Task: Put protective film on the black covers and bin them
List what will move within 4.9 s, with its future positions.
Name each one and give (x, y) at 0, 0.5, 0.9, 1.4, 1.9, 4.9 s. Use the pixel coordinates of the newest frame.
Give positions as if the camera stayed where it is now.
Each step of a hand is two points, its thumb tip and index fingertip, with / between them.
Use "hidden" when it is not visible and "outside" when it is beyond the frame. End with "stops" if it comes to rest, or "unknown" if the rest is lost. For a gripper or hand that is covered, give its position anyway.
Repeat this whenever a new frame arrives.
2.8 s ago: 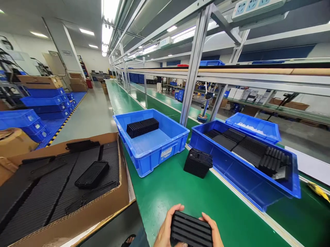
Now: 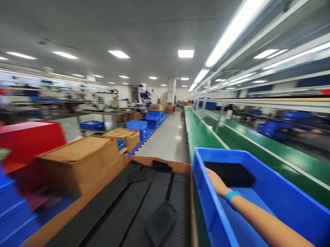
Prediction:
right hand: (203, 173)/(197, 168) (204, 179)/(204, 175) (246, 186)/(243, 186) unknown

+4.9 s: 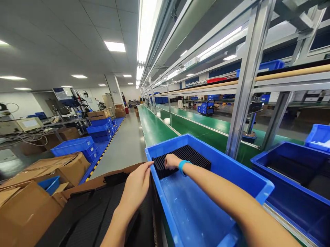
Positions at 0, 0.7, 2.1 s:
left hand: (149, 167)/(153, 161) (160, 149)/(158, 145) (164, 156)/(161, 154)
right hand: (163, 167)/(166, 165) (156, 160)/(160, 159) (190, 171)/(192, 164)

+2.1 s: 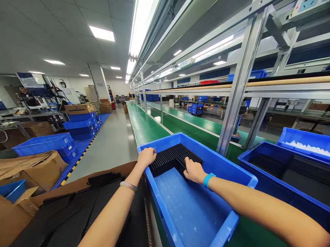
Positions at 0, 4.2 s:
left hand: (157, 154)/(155, 153) (180, 144)/(182, 137)
right hand: (183, 169)/(185, 162) outside

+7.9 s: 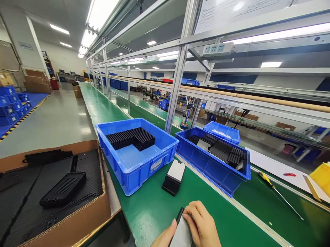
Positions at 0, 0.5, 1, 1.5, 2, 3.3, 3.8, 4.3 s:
black cover: hidden (166, 211) (143, 204) (143, 204) (143, 204) hidden hidden hidden
black cover: (176, 172) (176, 172) (176, 172) (174, 170) (195, 219) (152, 199) (145, 201) (145, 201)
black cover: hidden hidden hidden hidden (174, 170) (174, 170) (174, 170) (177, 190)
white protective film: (182, 234) (171, 232) (227, 228) (238, 234) (238, 234) hidden hidden hidden
white protective film: (176, 170) (176, 170) (176, 170) (175, 167) (195, 219) hidden (228, 231) (236, 236)
white protective film: hidden hidden hidden hidden (174, 169) (174, 169) (174, 169) (179, 190)
right hand: (187, 213)/(185, 218) (183, 237)/(178, 235) (221, 213)/(225, 197) (199, 208)/(197, 197) (208, 214)/(204, 209) unknown

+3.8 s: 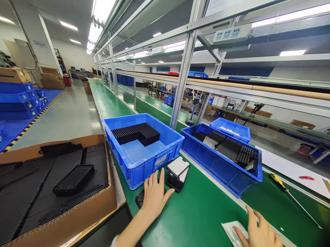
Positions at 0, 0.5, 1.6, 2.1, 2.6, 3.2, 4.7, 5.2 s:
black cover: (178, 167) (181, 189) (179, 238) (156, 195) (153, 197) stops
black cover: hidden hidden (180, 171) (180, 171) (180, 171) (191, 177) (188, 236) (171, 204)
white protective film: (235, 234) (247, 246) (247, 246) (247, 246) hidden hidden hidden hidden
white protective film: (178, 166) (183, 189) (180, 243) outside outside (248, 244) stops
white protective film: hidden hidden (180, 169) (180, 169) (180, 169) (192, 175) (187, 239) (177, 226)
left hand: (171, 187)/(163, 169) (183, 180)/(177, 164) (179, 205)/(190, 203) (158, 180)/(160, 172) (162, 194)/(158, 173) (187, 193)/(178, 166) (182, 208)/(195, 212) (163, 190)/(177, 193)
right hand: (233, 217)/(240, 205) (209, 214)/(206, 205) (195, 233)/(194, 238) outside/(202, 240) unknown

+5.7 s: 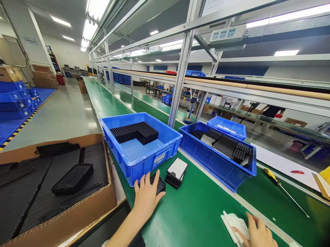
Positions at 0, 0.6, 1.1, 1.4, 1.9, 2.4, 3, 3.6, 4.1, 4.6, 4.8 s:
black cover: (177, 169) (192, 183) (182, 225) (181, 229) (182, 230) (153, 184) (152, 189) stops
black cover: hidden (178, 170) (178, 170) (178, 170) (178, 170) (178, 170) (178, 170) (186, 187) (188, 234) (188, 237) (183, 232)
white protective film: (235, 228) (243, 233) (243, 233) (243, 233) (243, 233) hidden hidden hidden hidden hidden hidden
white protective film: (178, 167) (194, 182) (183, 225) (182, 232) (183, 233) (209, 233) (245, 229) stops
white protective film: hidden (178, 169) (178, 169) (178, 169) (178, 169) (178, 169) (178, 169) (189, 186) (190, 238) (189, 241) (183, 236)
left hand: (161, 188)/(160, 171) (187, 202)/(180, 167) (175, 205)/(194, 211) (185, 245)/(184, 212) (180, 212)/(191, 216) (155, 180)/(160, 174) (175, 185)/(166, 167) (183, 182)/(174, 165) (188, 212)/(198, 203) (188, 213)/(197, 207) (181, 201)/(190, 196)
right hand: (237, 220)/(244, 212) (211, 187)/(208, 178) (197, 205)/(192, 198) (192, 210)/(187, 207) (194, 208)/(192, 209) (228, 215)/(227, 215) (220, 207)/(222, 197) (205, 211)/(201, 205) (197, 218)/(192, 214) (197, 217)/(192, 216) (197, 223)/(195, 232)

